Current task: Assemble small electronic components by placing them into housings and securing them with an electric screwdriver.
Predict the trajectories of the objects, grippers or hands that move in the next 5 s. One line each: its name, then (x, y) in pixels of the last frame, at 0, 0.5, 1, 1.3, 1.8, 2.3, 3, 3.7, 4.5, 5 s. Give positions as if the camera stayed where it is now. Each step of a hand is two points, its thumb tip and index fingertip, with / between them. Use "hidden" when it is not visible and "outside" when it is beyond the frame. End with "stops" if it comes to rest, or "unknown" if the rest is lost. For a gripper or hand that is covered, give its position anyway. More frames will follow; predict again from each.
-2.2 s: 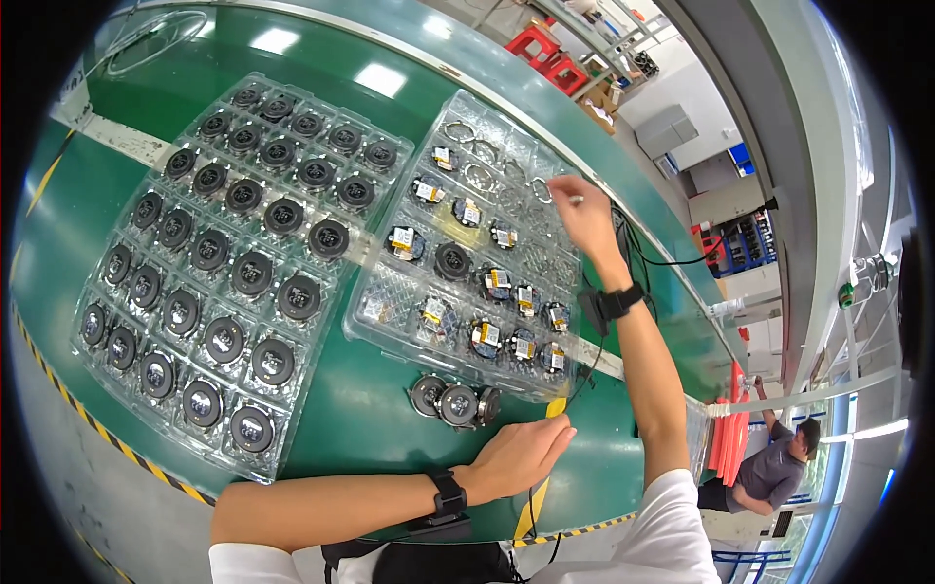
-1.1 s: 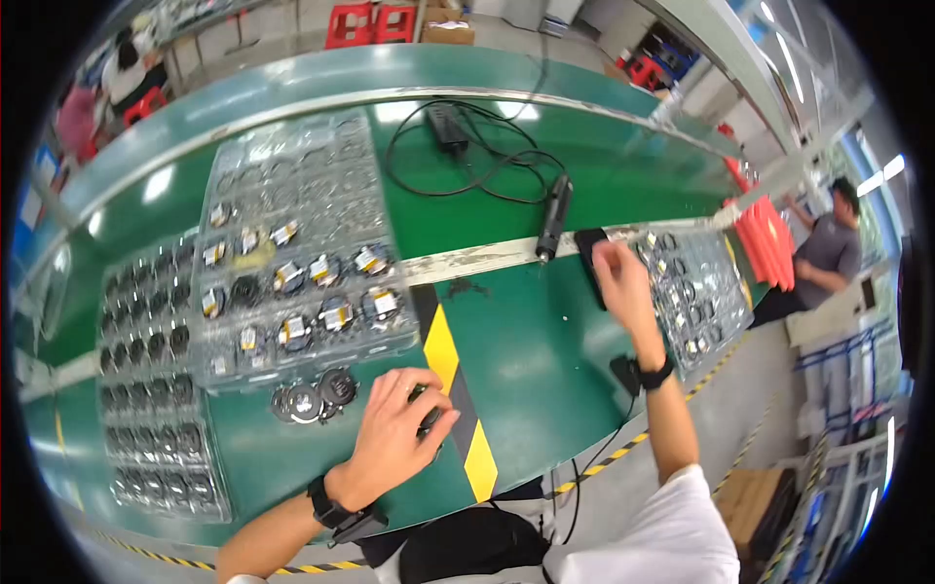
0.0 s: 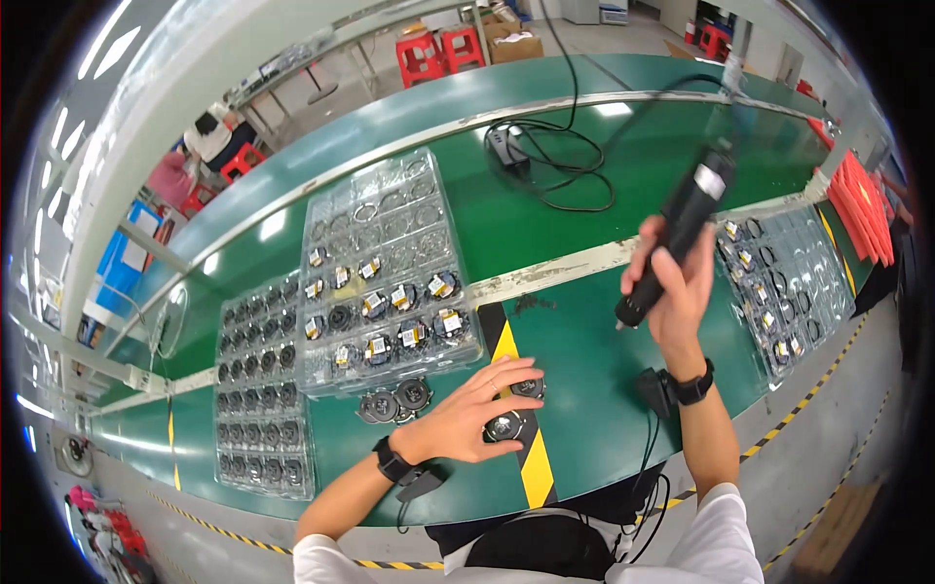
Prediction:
black corded electric screwdriver: (676, 234) (637, 290) (648, 301) (625, 310) (625, 297) (616, 302) (573, 319) (555, 327) (553, 334) (547, 338)
round watch case with black back: (503, 426) (521, 409) (523, 409) (512, 406) (512, 417) hidden hidden hidden hidden hidden
round watch case with black back: (529, 387) (529, 387) (529, 387) (529, 387) (529, 387) (543, 352) (554, 397) (556, 397) stops
left hand: (521, 438)/(543, 404) (533, 437)/(544, 417) (524, 428)/(538, 396) (523, 424)/(528, 384) (520, 423)/(524, 383) (547, 424)/(555, 377) (537, 448)/(567, 415) (535, 445)/(566, 414) (533, 442)/(565, 419) unknown
right hand: (662, 249)/(660, 209) (607, 320)/(619, 263) (611, 320)/(624, 274) (586, 348)/(595, 288) (624, 315)/(620, 272) (612, 326)/(610, 280) (587, 341)/(592, 295) (577, 352)/(590, 305) (587, 362)/(591, 314) (576, 365)/(589, 322)

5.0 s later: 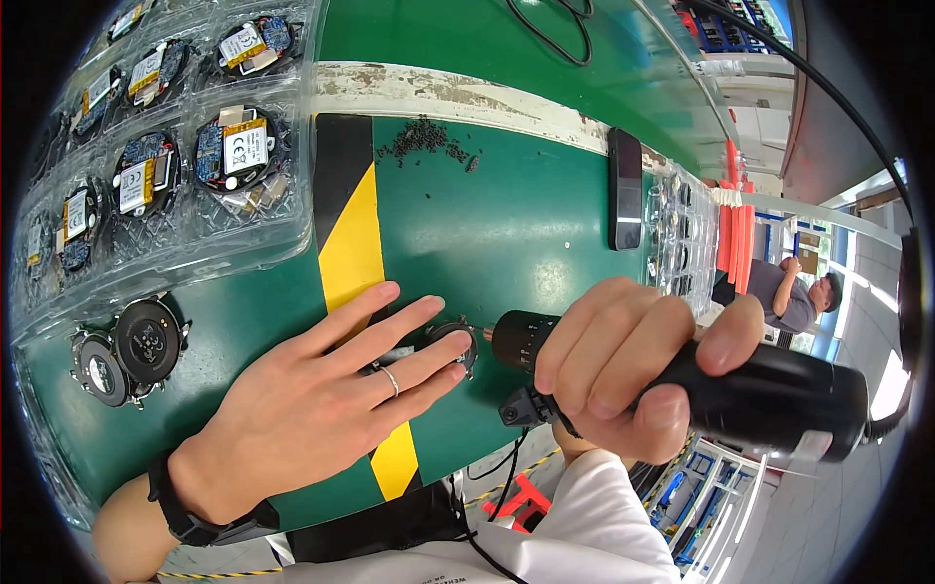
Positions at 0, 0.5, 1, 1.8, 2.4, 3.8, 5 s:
black corded electric screwdriver: (694, 380) (696, 390) (696, 382) (681, 391) (674, 411) (661, 416) (652, 428)
round watch case with black back: hidden hidden (453, 361) (457, 366) (456, 366) (441, 378) (445, 378)
round watch case with black back: (448, 348) (448, 350) (381, 332) (369, 338) stops
right hand: (655, 410)/(721, 335) (663, 411)/(719, 357) (698, 402)/(764, 325) (653, 429)/(724, 354) (638, 438)/(702, 380) (725, 476)/(712, 402) (673, 504)/(688, 434)

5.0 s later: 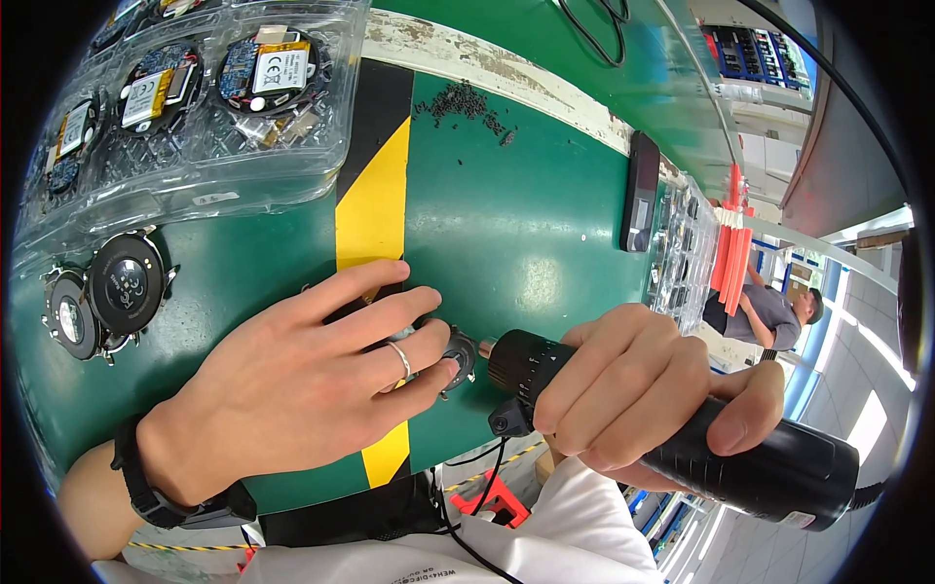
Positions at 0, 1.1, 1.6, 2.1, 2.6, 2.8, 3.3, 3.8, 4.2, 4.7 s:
black corded electric screwdriver: (684, 423) (679, 431) (676, 430) (680, 428) (673, 442) (679, 433) (698, 276) (623, 177) (636, 230) (636, 230)
round watch case with black back: (450, 361) (462, 356) (462, 358) (463, 356) (463, 355) (463, 354) (440, 366) (436, 370) (442, 332) (426, 302)
right hand: (697, 501)/(721, 429) (628, 490)/(747, 444) (635, 487)/(735, 442) (699, 482)/(741, 440) (622, 511)/(713, 463) (691, 488)/(724, 445) (804, 315)/(759, 214) (633, 163)/(647, 159) (508, 273)/(365, 275) (421, 377)/(402, 231)

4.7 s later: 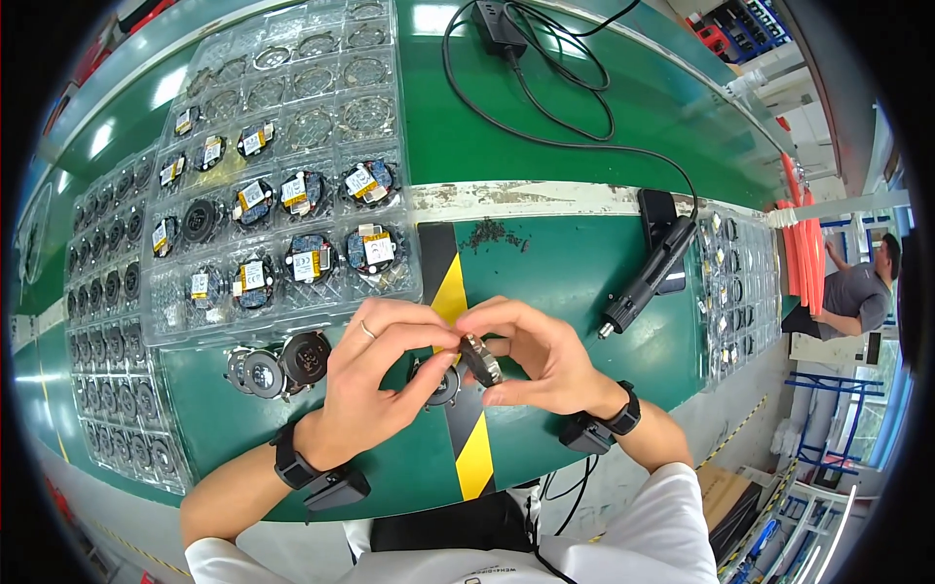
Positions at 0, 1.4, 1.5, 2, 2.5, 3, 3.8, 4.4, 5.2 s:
round watch case with black back: (479, 359) (463, 372) (463, 371) (479, 362) (481, 348) (472, 347) (479, 336) (488, 339) (485, 341)
left hand: (444, 354)/(449, 340) (435, 360)/(434, 351) (436, 362)/(434, 350) (435, 360)/(434, 351) (435, 350)/(437, 329) (452, 359)/(455, 348) (446, 364)/(440, 355) (448, 351)/(448, 341) (445, 360)/(441, 350)
right hand: (483, 405)/(459, 322) (464, 405)/(450, 338) (462, 401)/(452, 336) (482, 393)/(459, 338) (479, 389)/(469, 313) (463, 394)/(462, 316) (467, 375)/(476, 306) (512, 362)/(476, 292) (481, 390)/(472, 307)

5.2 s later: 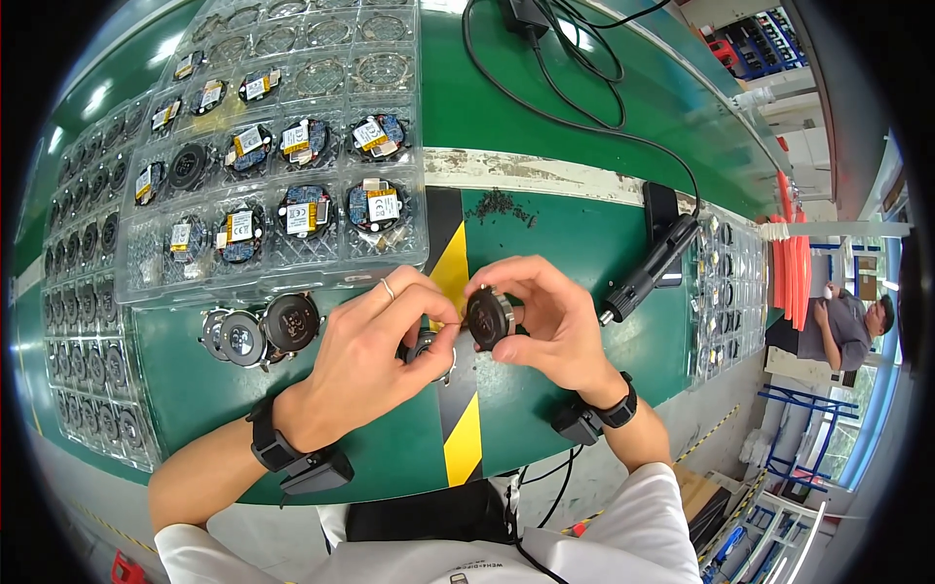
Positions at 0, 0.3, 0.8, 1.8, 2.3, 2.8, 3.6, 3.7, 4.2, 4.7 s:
round watch case with black back: (489, 317) (491, 307) (482, 312) (520, 292) (540, 310) (605, 368) (613, 374) (612, 370) (506, 346) (520, 342)
left hand: (443, 335)/(441, 323) (449, 335)/(451, 323) (448, 337)/(453, 329) (448, 327)/(449, 323) (452, 329)/(450, 323) (457, 337)/(452, 332) (464, 346)/(451, 340) (471, 355)/(455, 345) (494, 380)/(463, 357) (495, 366)/(464, 349)
right hand: (483, 368)/(476, 280) (484, 356)/(489, 265) (469, 361)/(488, 275) (539, 271)/(500, 273) (536, 322)/(534, 286) (598, 373)/(601, 360) (601, 373)/(609, 385) (602, 374)/(609, 386) (500, 359)/(507, 348) (506, 347)/(518, 338)

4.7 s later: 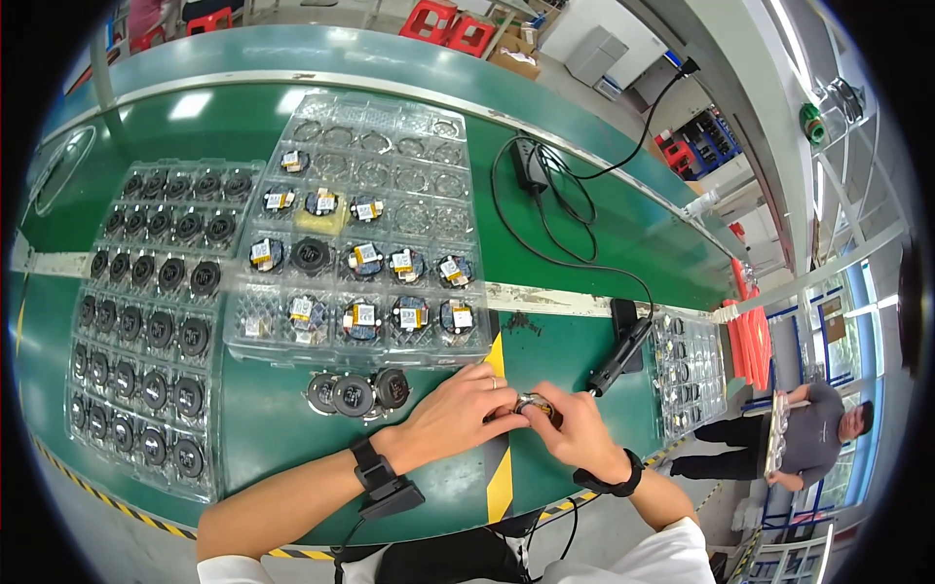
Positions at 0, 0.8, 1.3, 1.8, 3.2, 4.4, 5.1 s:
round watch case with black back: (536, 407) (543, 368) (464, 315) (411, 290) hidden (490, 410) (500, 388)
left hand: (522, 423)/(499, 414) (524, 424)/(491, 429) (525, 403)/(502, 413) (509, 365)/(504, 377) (522, 381)/(508, 395) (491, 378)/(492, 378) (475, 401)/(476, 372)
right hand: (527, 411)/(534, 406) (541, 369)/(539, 365) (455, 316)/(481, 315) (366, 254)/(418, 268) (342, 144)/(345, 121) (483, 438)/(470, 418) (511, 379)/(492, 386)

